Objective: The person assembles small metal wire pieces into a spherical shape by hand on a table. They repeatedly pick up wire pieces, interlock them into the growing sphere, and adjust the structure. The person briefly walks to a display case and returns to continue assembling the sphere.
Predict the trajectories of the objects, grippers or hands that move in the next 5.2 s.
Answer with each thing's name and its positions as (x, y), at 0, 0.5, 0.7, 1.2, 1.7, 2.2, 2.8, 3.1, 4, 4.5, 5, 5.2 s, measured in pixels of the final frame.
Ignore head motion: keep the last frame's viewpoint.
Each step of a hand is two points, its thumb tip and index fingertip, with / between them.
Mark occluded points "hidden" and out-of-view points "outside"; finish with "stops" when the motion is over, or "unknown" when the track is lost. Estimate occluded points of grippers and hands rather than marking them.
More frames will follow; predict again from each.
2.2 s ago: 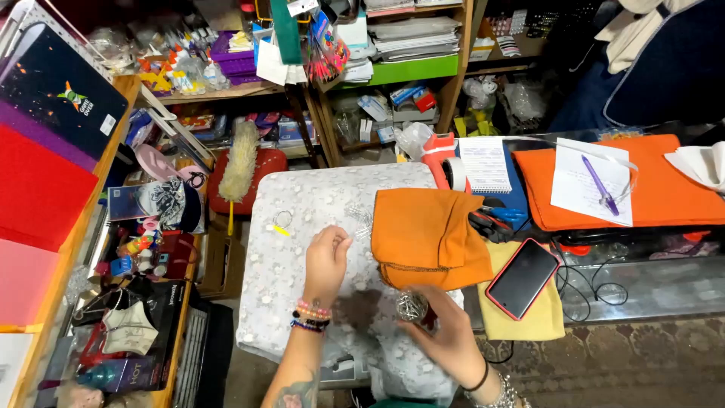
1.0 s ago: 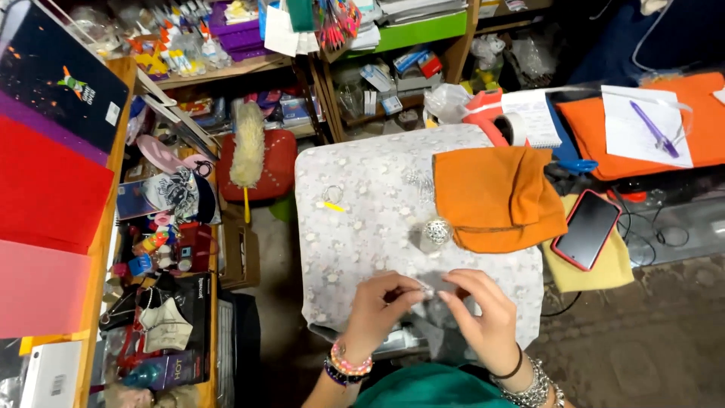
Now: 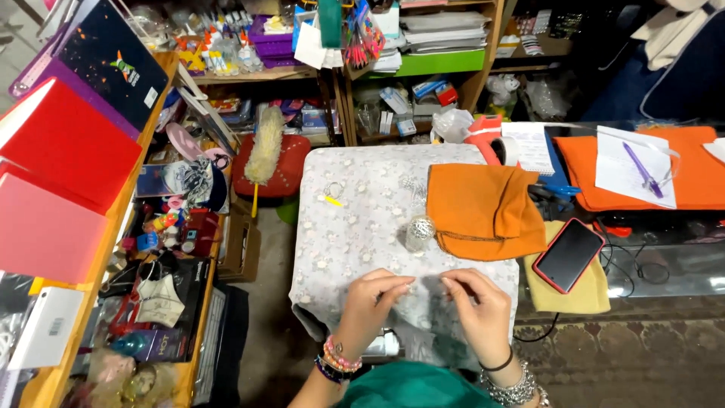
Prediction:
small clear jar of metal wire pieces: (419, 232) (419, 232) (419, 232) (419, 232) (420, 237) (420, 235) (421, 234) (420, 235) (420, 238) (430, 238) (451, 238) (447, 234)
bunch of loose metal wire pieces: (412, 185) (412, 185) (412, 185) (412, 185) (412, 185) (412, 185) (412, 185) (412, 185) (416, 194) (418, 219) (411, 239) (409, 242)
left hand: (407, 284)/(414, 280) (395, 294)/(398, 292) (385, 282)/(393, 280) (421, 228)/(418, 229) (414, 228)/(423, 225) (409, 230)/(420, 229) (413, 232)/(416, 229) (422, 227)/(419, 223) (417, 217)/(414, 178) (412, 216)/(423, 208) (402, 234)/(415, 217) (410, 245)/(423, 229)
right hand: (447, 279)/(444, 281) (436, 229)/(436, 228) (432, 236)/(425, 233) (442, 240)/(437, 232) (409, 254)/(428, 217) (406, 251)/(422, 221) (406, 251)/(423, 222) (408, 253)/(423, 221) (409, 254)/(427, 231) (420, 253)/(429, 238) (439, 247)/(464, 236) (437, 243)/(456, 235)

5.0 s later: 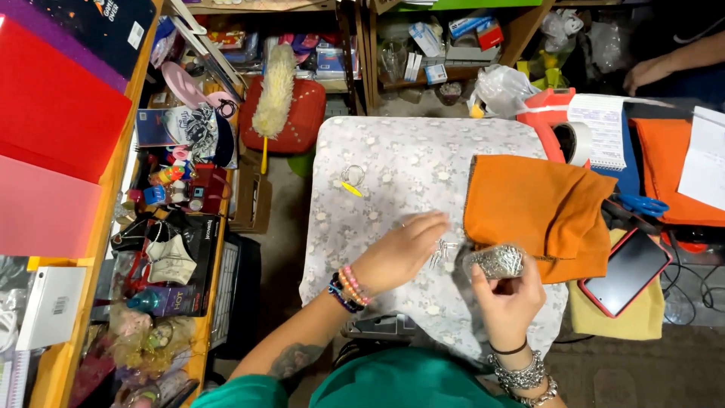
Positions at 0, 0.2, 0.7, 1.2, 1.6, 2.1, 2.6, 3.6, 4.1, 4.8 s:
small clear jar of metal wire pieces: (495, 262) (492, 260) (471, 238) (458, 234) stops
bunch of loose metal wire pieces: (443, 252) (440, 254) (433, 261) (434, 262) (433, 256) (433, 262) (432, 261) hidden hidden hidden
left hand: (433, 244)/(450, 225) (441, 259)/(459, 240) (424, 273)/(413, 243) (444, 271)/(431, 251) (431, 269)/(428, 247) (437, 271)/(430, 251) (442, 277)/(427, 250) (443, 251)/(415, 239) (433, 252)/(422, 245) (427, 251)/(425, 254)
right hand: (476, 265)/(508, 253) (475, 261)/(499, 254) (460, 253)/(489, 225) (462, 259)/(474, 241) (457, 279)/(452, 268) (459, 280)/(450, 269) (455, 280)/(449, 273) (467, 279)/(455, 276) stops

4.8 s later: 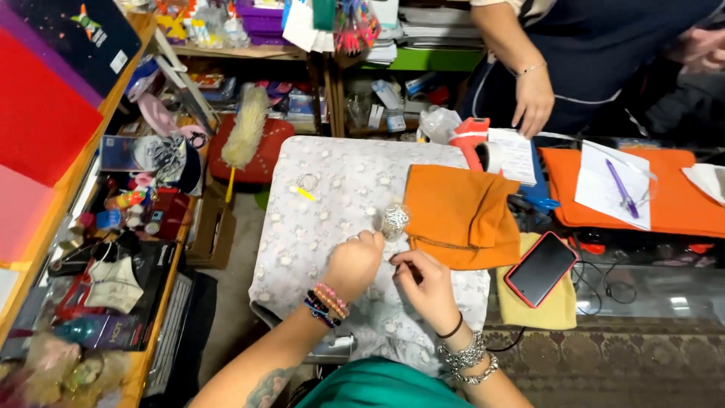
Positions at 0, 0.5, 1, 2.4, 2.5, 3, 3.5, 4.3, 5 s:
small clear jar of metal wire pieces: (392, 221) (392, 221) (392, 221) (392, 221) (392, 221) (392, 221) (428, 274) outside outside
bunch of loose metal wire pieces: hidden hidden (356, 235) (389, 342) (366, 333) hidden hidden hidden hidden
left hand: (374, 249)/(372, 251) (382, 250)/(377, 253) (357, 218)/(356, 236) (407, 333)/(394, 343) (381, 317)/(379, 330) (345, 329)/(331, 349) (380, 338)/(376, 363) outside outside
right hand: (402, 266)/(393, 263) (406, 263)/(398, 260) (393, 264)/(388, 262) (427, 314)/(469, 294) (404, 288)/(455, 262) (382, 250)/(427, 222) (406, 280)/(436, 256) outside outside

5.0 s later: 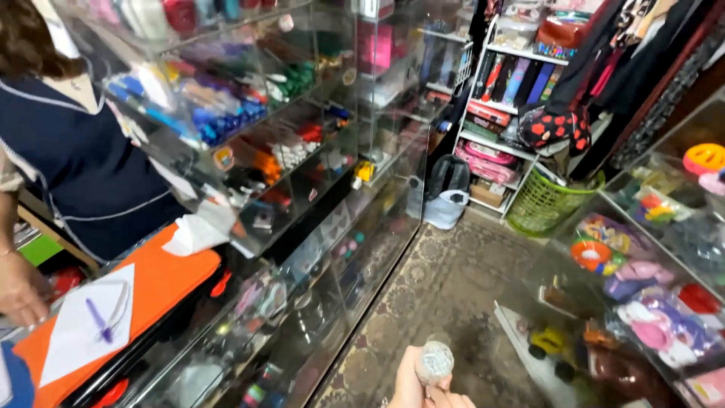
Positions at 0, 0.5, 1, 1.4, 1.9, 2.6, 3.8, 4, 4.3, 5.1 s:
small clear jar of metal wire pieces: (434, 363) (469, 254) (464, 197) (448, 170) (420, 168) (416, 182) (433, 172) (437, 165) (445, 167) (456, 167)
left hand: (431, 350)/(439, 385) (464, 248)/(477, 263) (459, 193)/(472, 196) (443, 166)/(457, 168) (413, 166)/(420, 168) (411, 185)/(420, 182) (435, 165)/(450, 163) (434, 160)/(452, 155) (435, 165)/(454, 159) (450, 160)/(461, 161)
right hand: (423, 387)/(426, 379) (465, 267)/(461, 261) (480, 208)/(474, 208) (461, 187)/(455, 182) (439, 168)/(435, 168) (445, 181)/(442, 179) (464, 171)/(462, 177) (466, 159)/(467, 163) (465, 142)/(465, 153) (469, 133)/(467, 133)

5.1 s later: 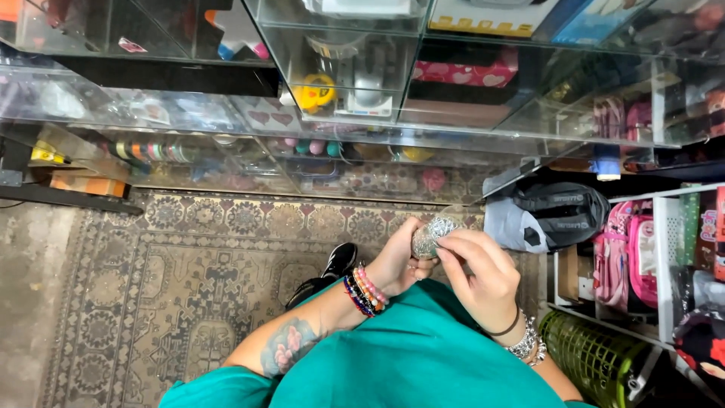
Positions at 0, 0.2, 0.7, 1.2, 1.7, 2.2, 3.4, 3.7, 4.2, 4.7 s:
small clear jar of metal wire pieces: (433, 237) (433, 241) (448, 225) (456, 245) (371, 223) (135, 266) outside outside outside outside
bunch of loose metal wire pieces: hidden hidden hidden hidden (380, 257) (162, 290) hidden hidden outside outside
left hand: (430, 224)/(439, 243) (432, 222)/(440, 245) (435, 207)/(463, 226) (447, 230)/(452, 256) (359, 218)/(388, 234) (131, 267)/(155, 272) outside outside outside outside
right hand: (443, 245)/(440, 241) (443, 251)/(446, 243) (438, 266)/(448, 249) (447, 290)/(439, 268) (393, 268)/(390, 258) (172, 292)/(160, 280) outside outside outside outside

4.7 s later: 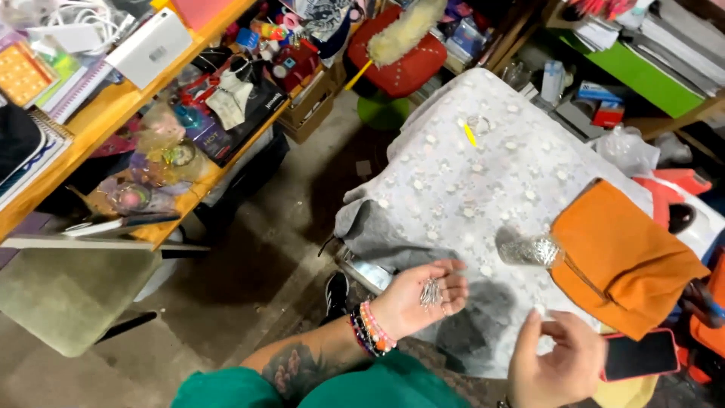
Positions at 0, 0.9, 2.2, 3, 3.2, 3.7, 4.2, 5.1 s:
bunch of loose metal wire pieces: (431, 294) (483, 306) (442, 304) (435, 314) (432, 314) (435, 318) (429, 312) (443, 309)
left hand: (446, 272)/(462, 267) (490, 278)/(513, 288) (449, 277)/(468, 293) (446, 286)/(458, 306) (445, 288)/(455, 306) (450, 296)/(448, 313) (443, 290)/(442, 306) (453, 277)/(487, 284)
right hand: (542, 308)/(550, 318) (525, 318)/(523, 309) (524, 254)/(546, 252) (526, 254)/(562, 251) (526, 256)/(564, 255) (564, 261)/(563, 253) (528, 251)/(540, 244) (452, 319)/(451, 309)

